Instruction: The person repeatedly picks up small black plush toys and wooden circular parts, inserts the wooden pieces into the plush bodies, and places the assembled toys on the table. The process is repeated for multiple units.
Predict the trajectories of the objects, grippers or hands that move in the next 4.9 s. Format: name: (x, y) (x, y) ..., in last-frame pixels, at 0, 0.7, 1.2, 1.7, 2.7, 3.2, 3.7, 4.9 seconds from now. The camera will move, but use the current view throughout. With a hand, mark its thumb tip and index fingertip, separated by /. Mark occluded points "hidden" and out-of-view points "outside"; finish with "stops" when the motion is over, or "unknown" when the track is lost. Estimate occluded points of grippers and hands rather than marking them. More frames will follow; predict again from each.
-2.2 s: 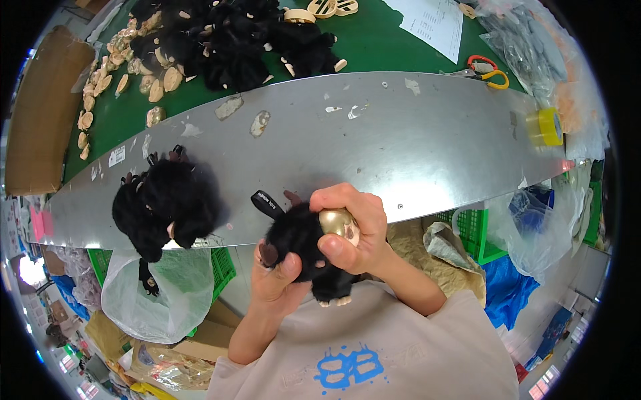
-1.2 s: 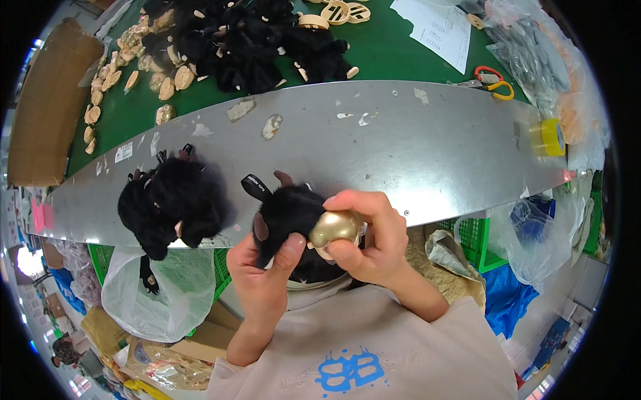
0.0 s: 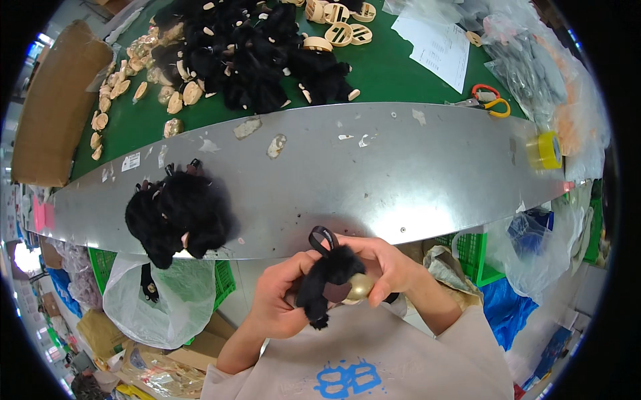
black plush toy: (329, 280) (331, 311) (309, 280) (322, 298) (304, 299) (312, 282) (297, 270) (296, 222)
left hand: (329, 293)/(321, 281) (321, 307)/(314, 296) (330, 281)/(292, 283) (313, 299)/(326, 311) (296, 295)/(311, 307) (306, 279)/(297, 265) (307, 270)/(277, 252) (290, 241)/(285, 213)
right hand: (371, 307)/(318, 256) (344, 321)/(360, 309) (320, 302)/(329, 293) (338, 291)/(333, 273) (319, 299)/(310, 277) (325, 273)/(320, 253) (327, 281)/(324, 254) (318, 170)/(303, 142)

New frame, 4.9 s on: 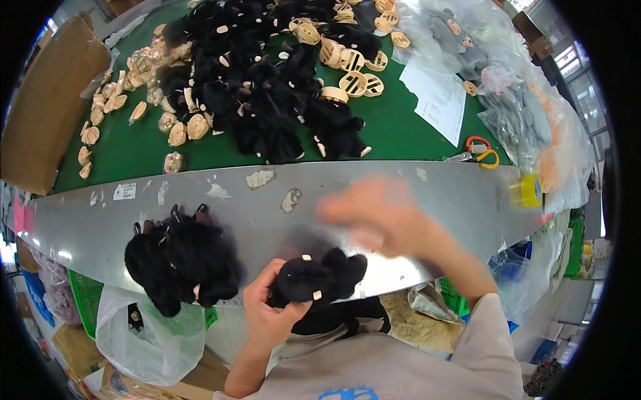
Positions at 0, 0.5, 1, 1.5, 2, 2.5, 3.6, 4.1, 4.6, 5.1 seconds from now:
black plush toy: (316, 278) (305, 280) (302, 328) (306, 333) (307, 318) (303, 292) (167, 261) (170, 256) stops
round slotted wooden disc: (353, 84) (368, 115) (332, 334) (332, 333) (333, 333) (320, 303) hidden hidden hidden hidden
gold domed toy insert: (174, 162) (174, 162) (174, 162) (174, 162) (174, 162) (174, 162) (174, 162) (174, 162) (174, 162) (209, 131)
left hand: (310, 296)/(304, 269) (299, 293)/(294, 272) (325, 335)/(316, 324) (337, 327)/(318, 318) (315, 306)/(277, 297) (288, 307)/(298, 299) (190, 264)/(165, 239) (166, 158)/(149, 151) (173, 149)/(161, 146) (217, 136)/(207, 147)
right hand: (343, 234)/(330, 206) (376, 112)/(379, 121) (313, 302)/(321, 301) (319, 329)/(326, 324) (325, 294)/(327, 306) (311, 310)/(346, 298) (365, 257)/(366, 245) (396, 250)/(394, 251) (394, 253)/(394, 255) (390, 259)/(392, 253)

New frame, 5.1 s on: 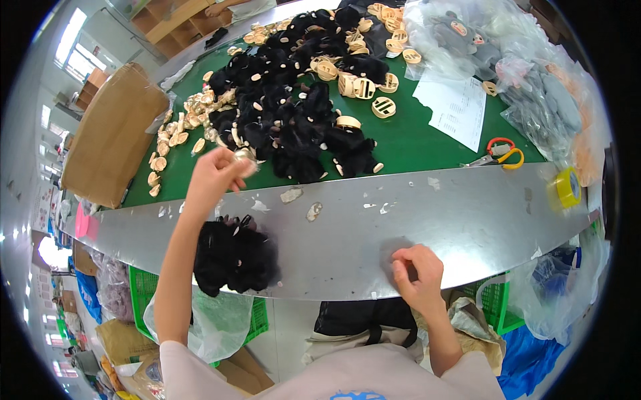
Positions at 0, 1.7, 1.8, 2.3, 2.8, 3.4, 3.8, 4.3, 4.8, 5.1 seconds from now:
gold domed toy insert: (244, 162) (400, 272) (394, 277) (387, 287) (361, 324) (368, 303) (372, 310) (384, 317) (371, 315) (367, 319)
black plush toy: (353, 151) (358, 276) (352, 273) (352, 260) (332, 284) (323, 299) (320, 302) (324, 310) stops
left hand: (251, 165)/(245, 174) (339, 288)/(339, 261) (347, 290)/(340, 254) (329, 306)/(328, 278) (337, 304)/(333, 262) (321, 295)/(325, 282) (335, 309)/(330, 283) (335, 314)/(325, 289) stops
right hand: (398, 261)/(399, 255) (373, 277)/(379, 266) (371, 280)/(375, 273) (363, 289)/(373, 286) (348, 322)/(345, 303) (353, 302)/(353, 280) (353, 307)/(356, 290) (362, 311)/(367, 295) (351, 313)/(355, 298) (347, 314)/(355, 296)

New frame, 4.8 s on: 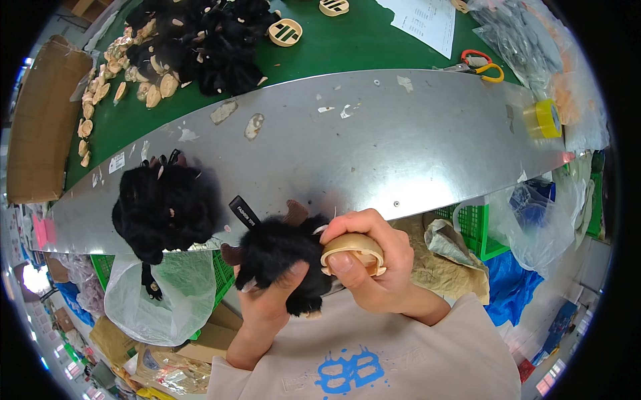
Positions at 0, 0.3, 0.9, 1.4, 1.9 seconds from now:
gold domed toy insert: (354, 256) (349, 262) (304, 240) (320, 249) (344, 234)
black plush toy: (283, 258) (284, 258) (276, 234) (284, 241) (299, 251)
left hand: (304, 266)/(284, 231) (305, 262)/(284, 233) (282, 241)/(276, 221) (280, 238)/(289, 224) (285, 250)/(298, 221)
right hand: (327, 259)/(328, 235) (321, 261)/(328, 233) (299, 259)/(288, 208) (297, 259)/(297, 214) (312, 249)/(321, 213)

